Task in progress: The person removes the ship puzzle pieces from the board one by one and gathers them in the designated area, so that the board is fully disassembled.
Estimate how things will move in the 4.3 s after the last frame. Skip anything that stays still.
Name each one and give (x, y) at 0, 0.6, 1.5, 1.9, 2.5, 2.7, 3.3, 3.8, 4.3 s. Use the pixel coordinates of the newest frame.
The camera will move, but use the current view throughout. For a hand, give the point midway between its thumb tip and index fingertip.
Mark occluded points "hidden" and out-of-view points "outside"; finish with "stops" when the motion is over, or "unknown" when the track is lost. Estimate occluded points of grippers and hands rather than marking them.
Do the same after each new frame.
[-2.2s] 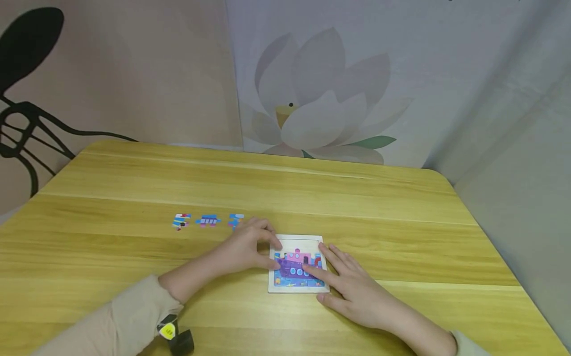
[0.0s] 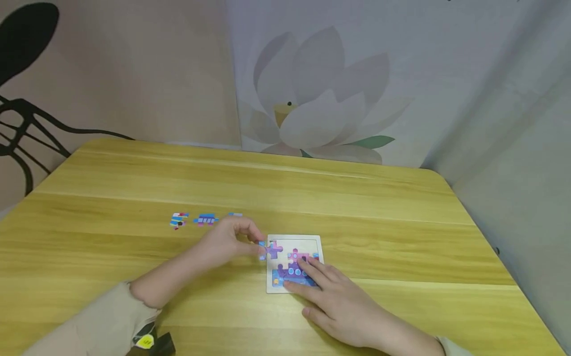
blue and purple ship bow puzzle piece: (270, 250) (237, 250) (185, 243) (175, 240) stops
left hand: (260, 248) (227, 247) (175, 238) (167, 235) (166, 237) (165, 237) (164, 237) (164, 229) (190, 232)

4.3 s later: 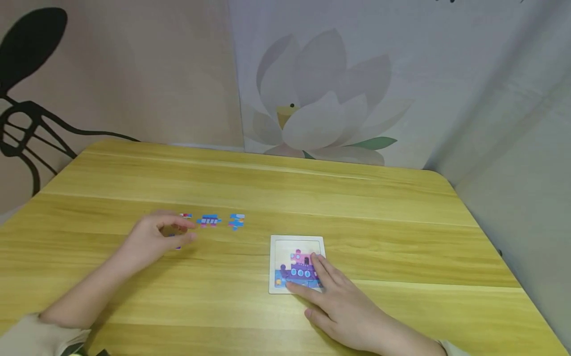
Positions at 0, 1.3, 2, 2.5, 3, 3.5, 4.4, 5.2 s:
pink and purple ship cabin puzzle piece: (299, 261) (299, 261) (299, 261) (300, 261) (299, 260) (299, 257) (287, 256) (246, 256)
left hand: (193, 232) (269, 250) (292, 256) (294, 260) (294, 259) (294, 253) (281, 247) (243, 247)

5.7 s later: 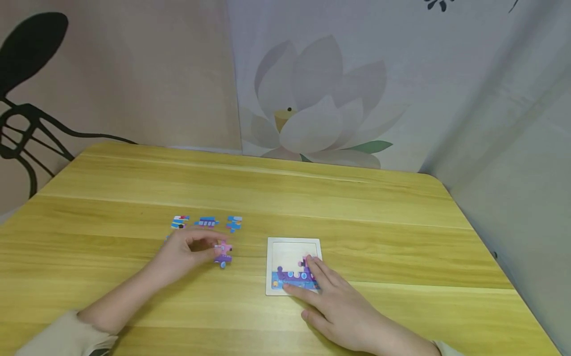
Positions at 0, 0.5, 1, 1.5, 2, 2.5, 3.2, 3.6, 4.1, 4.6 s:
pink and purple ship cabin puzzle piece: (223, 254) (205, 248) (200, 246) stops
left hand: (220, 246) (204, 239) (198, 239) (196, 238) (197, 237) (208, 238) (237, 246) (254, 250) (285, 253) (301, 260)

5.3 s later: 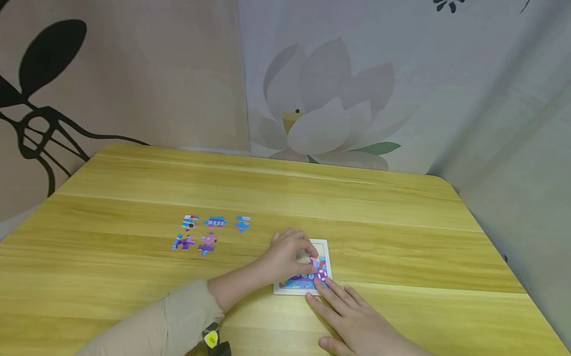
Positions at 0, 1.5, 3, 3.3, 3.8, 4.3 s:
pink, red and blue ship stern puzzle piece: (319, 264) (317, 259) (250, 253) (240, 249) stops
left hand: (312, 265) (309, 254) (243, 248) (234, 247) stops

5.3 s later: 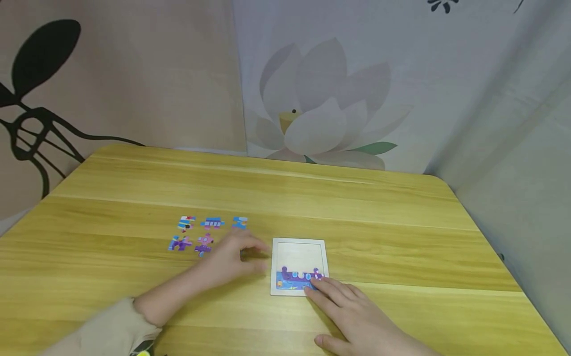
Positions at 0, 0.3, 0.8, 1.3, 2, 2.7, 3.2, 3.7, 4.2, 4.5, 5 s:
blue and purple corner puzzle piece with orange spot: (284, 279) (284, 279) (284, 279) (283, 278) (284, 278) (273, 270) (248, 270) (224, 270) (197, 267) (186, 267) (171, 269)
left hand: (264, 260) (276, 269) (281, 277) (281, 278) (281, 276) (269, 263) (245, 262) (221, 261) (194, 258) (184, 256) (170, 258)

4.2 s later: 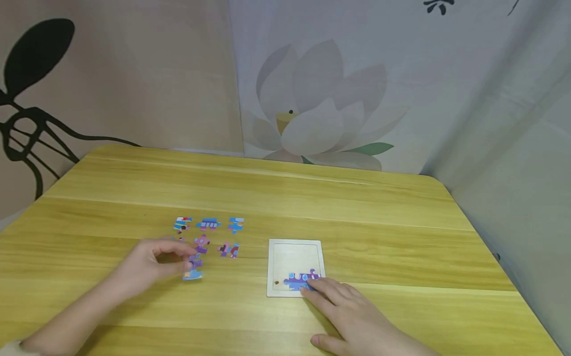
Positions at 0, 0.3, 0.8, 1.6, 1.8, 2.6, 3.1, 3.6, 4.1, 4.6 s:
blue and purple corner puzzle piece with orange spot: (193, 269) (182, 269) (167, 270) stops
left hand: (190, 259) (180, 258) (166, 260) (167, 263) (167, 265) (174, 255) (205, 261) (238, 268) (266, 271) (285, 277)

